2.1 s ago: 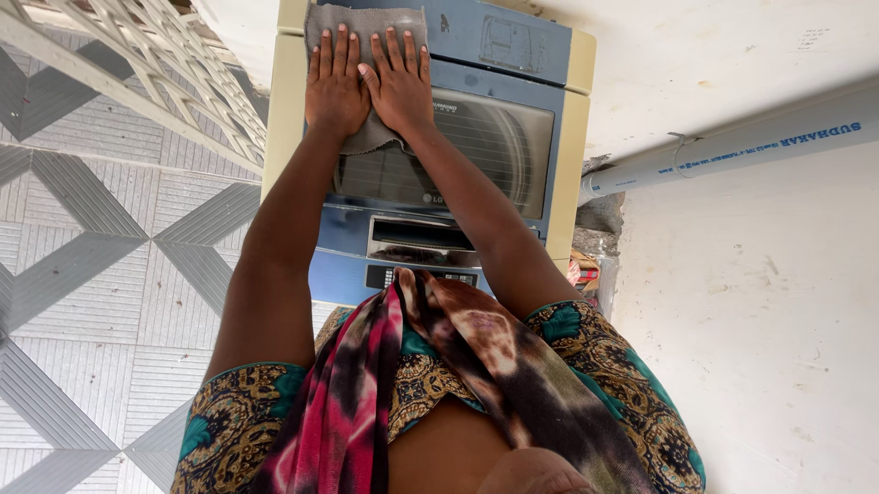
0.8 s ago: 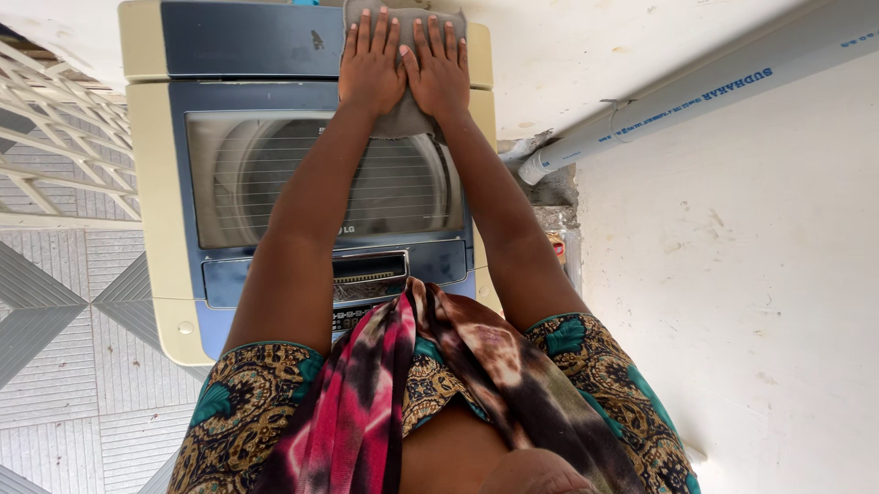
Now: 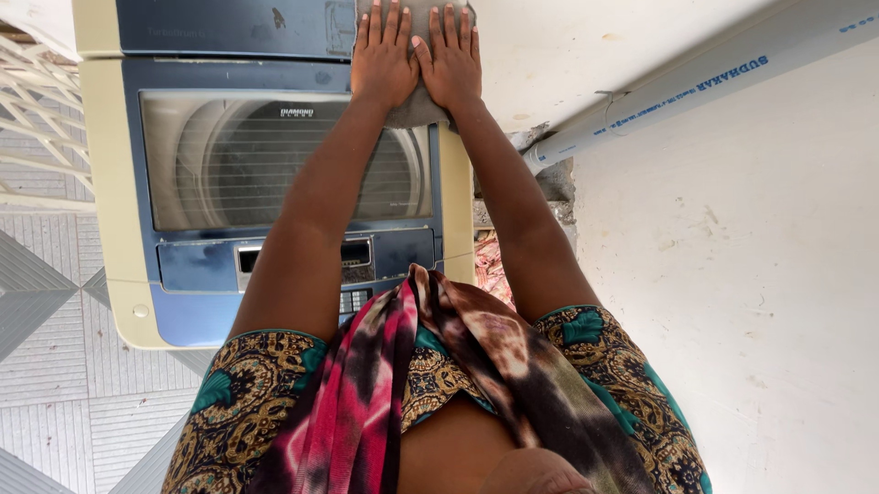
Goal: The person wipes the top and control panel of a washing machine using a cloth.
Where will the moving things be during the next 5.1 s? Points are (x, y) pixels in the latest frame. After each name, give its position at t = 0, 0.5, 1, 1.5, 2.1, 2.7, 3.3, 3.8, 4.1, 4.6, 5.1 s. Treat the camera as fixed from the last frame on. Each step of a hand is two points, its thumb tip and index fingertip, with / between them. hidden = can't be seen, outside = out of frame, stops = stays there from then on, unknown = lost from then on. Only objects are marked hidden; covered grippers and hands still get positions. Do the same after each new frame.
grey cleaning cloth: (415, 63) (428, 126) (428, 180) (426, 260) (430, 239) (426, 270) (424, 194) (430, 272) (434, 230) (430, 189) (413, 260)
left hand: (418, 47)/(406, 6) (426, 117)/(416, 75) (431, 177)/(420, 138) (430, 283)/(421, 244) (432, 251)/(423, 213) (429, 295)/(424, 258) (428, 201)/(418, 162) (443, 300)/(431, 261) (438, 242)/(431, 205) (435, 194)/(421, 158) (419, 287)/(410, 250)
right hand: (418, 44)/(437, 11) (424, 109)/(443, 72) (428, 170)/(444, 134) (430, 278)/(439, 240) (428, 245)/(440, 206) (424, 295)/(436, 253) (422, 192)/(436, 152) (442, 284)/(441, 254) (442, 223)/(440, 193) (440, 172)/(442, 142) (422, 266)/(424, 231)

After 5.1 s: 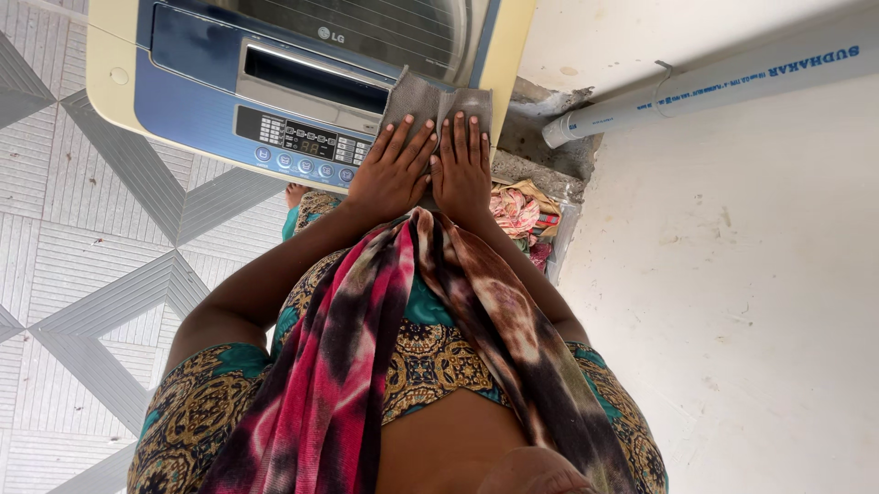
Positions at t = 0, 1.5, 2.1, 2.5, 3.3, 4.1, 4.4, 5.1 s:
grey cleaning cloth: (430, 147) (386, 154) (385, 150) (366, 149) (381, 149) (281, 102) (306, 118) (444, 152)
left hand: (428, 175)/(430, 134) (390, 129)/(378, 126) (387, 121)/(379, 114) (367, 114)/(356, 109) (383, 132)/(382, 105) (286, 110)/(268, 67) (311, 125)/(295, 83) (442, 163)/(449, 124)
right hand: (437, 157)/(449, 121) (396, 123)/(404, 130) (394, 117)/(399, 115) (372, 115)/(379, 111) (387, 124)/(395, 116) (290, 110)/(283, 68) (317, 134)/(311, 92) (444, 168)/(458, 135)

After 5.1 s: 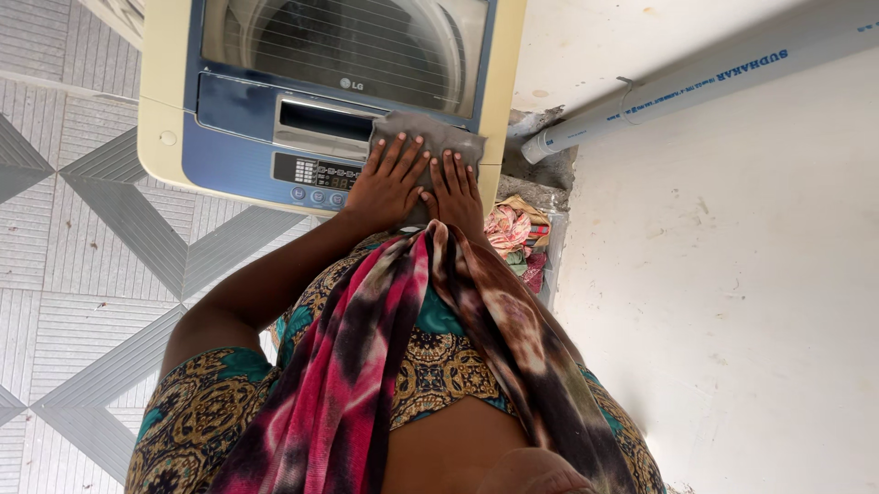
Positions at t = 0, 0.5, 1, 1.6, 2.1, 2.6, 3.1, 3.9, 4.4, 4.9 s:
grey cleaning cloth: (422, 178) (440, 147) (430, 137) (329, 135) (245, 127) (254, 97) (279, 13) outside outside outside
left hand: (421, 189)/(424, 152) (443, 158)/(448, 124) (427, 143)/(430, 106) (332, 142)/(321, 99) (251, 140)/(222, 94) (265, 106)/(252, 60) (293, 17)/outside outside outside outside
right hand: (423, 194)/(434, 161) (449, 161)/(458, 131) (434, 138)/(446, 110) (338, 135)/(343, 100) (258, 138)/(254, 98) (265, 109)/(265, 67) (291, 19)/outside outside outside outside

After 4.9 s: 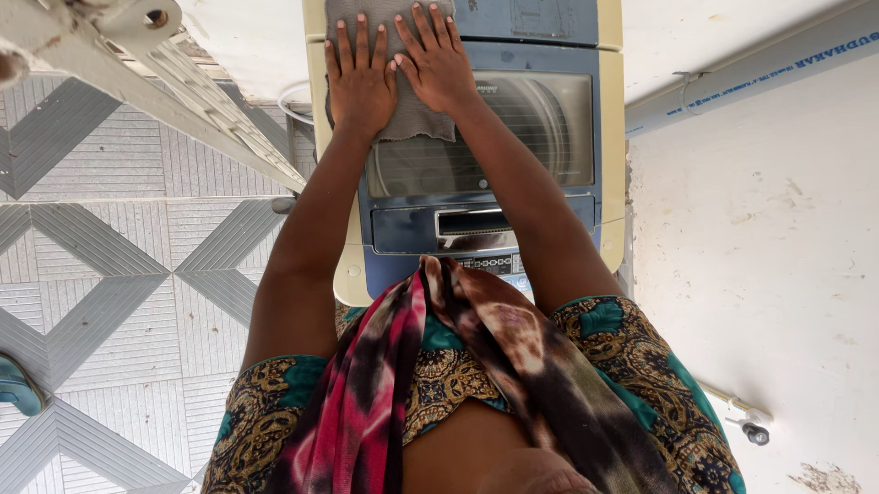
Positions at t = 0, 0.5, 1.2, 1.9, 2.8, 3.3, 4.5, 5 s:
grey cleaning cloth: (393, 67) (398, 98) (386, 40) (394, 39) (399, 120) (418, 117) (493, 122) (491, 138)
left hand: (391, 61)/(381, 23) (397, 96)/(385, 59) (385, 24)/outside (392, 30)/outside (400, 124)/(388, 89) (419, 122)/(404, 85) (494, 121)/(489, 86) (493, 146)/(489, 111)
right hand: (398, 58)/(397, 19) (396, 86)/(406, 48) (387, 18)/outside (393, 25)/outside (399, 116)/(402, 81) (419, 113)/(421, 80) (496, 114)/(507, 83) (493, 138)/(503, 106)

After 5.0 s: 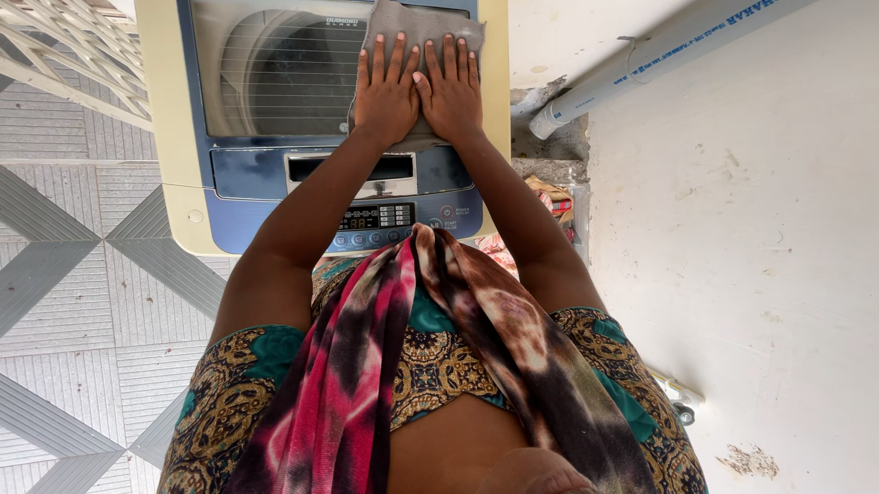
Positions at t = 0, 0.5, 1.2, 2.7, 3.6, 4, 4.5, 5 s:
grey cleaning cloth: (418, 75) (366, 76) (291, 64) (363, 36) outside outside outside outside
left hand: (418, 83)/(414, 46) (365, 82)/(359, 46) (290, 71)/(278, 34) (364, 40)/outside outside outside outside outside
right hand: (419, 75)/(430, 43) (364, 75)/(372, 42) (287, 64)/(291, 29) (365, 29)/outside outside outside outside outside

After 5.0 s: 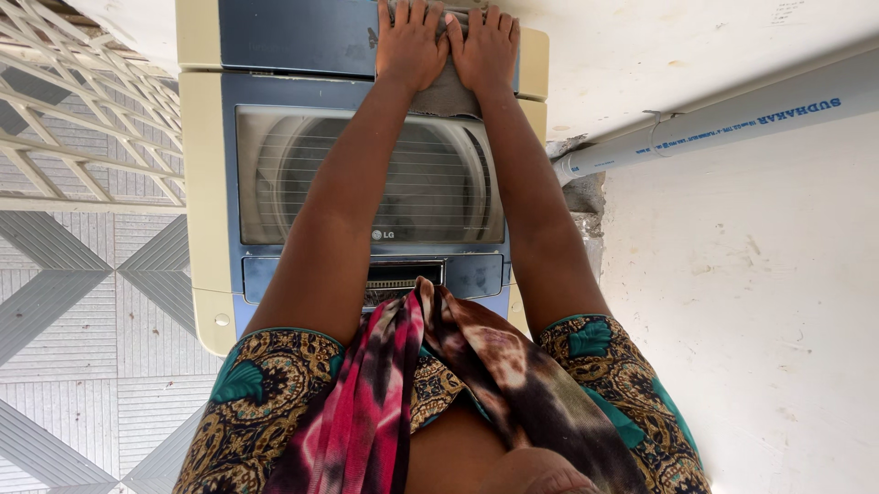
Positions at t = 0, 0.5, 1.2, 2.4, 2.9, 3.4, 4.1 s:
grey cleaning cloth: (448, 63) (344, 48) (277, 60) hidden hidden (480, 268) (477, 298)
left hand: (444, 33)/(435, 3) (343, 20)/outside (268, 36)/outside unknown
right hand: (450, 21)/(473, 17) (344, 8)/outside (269, 22)/(293, 2) unknown

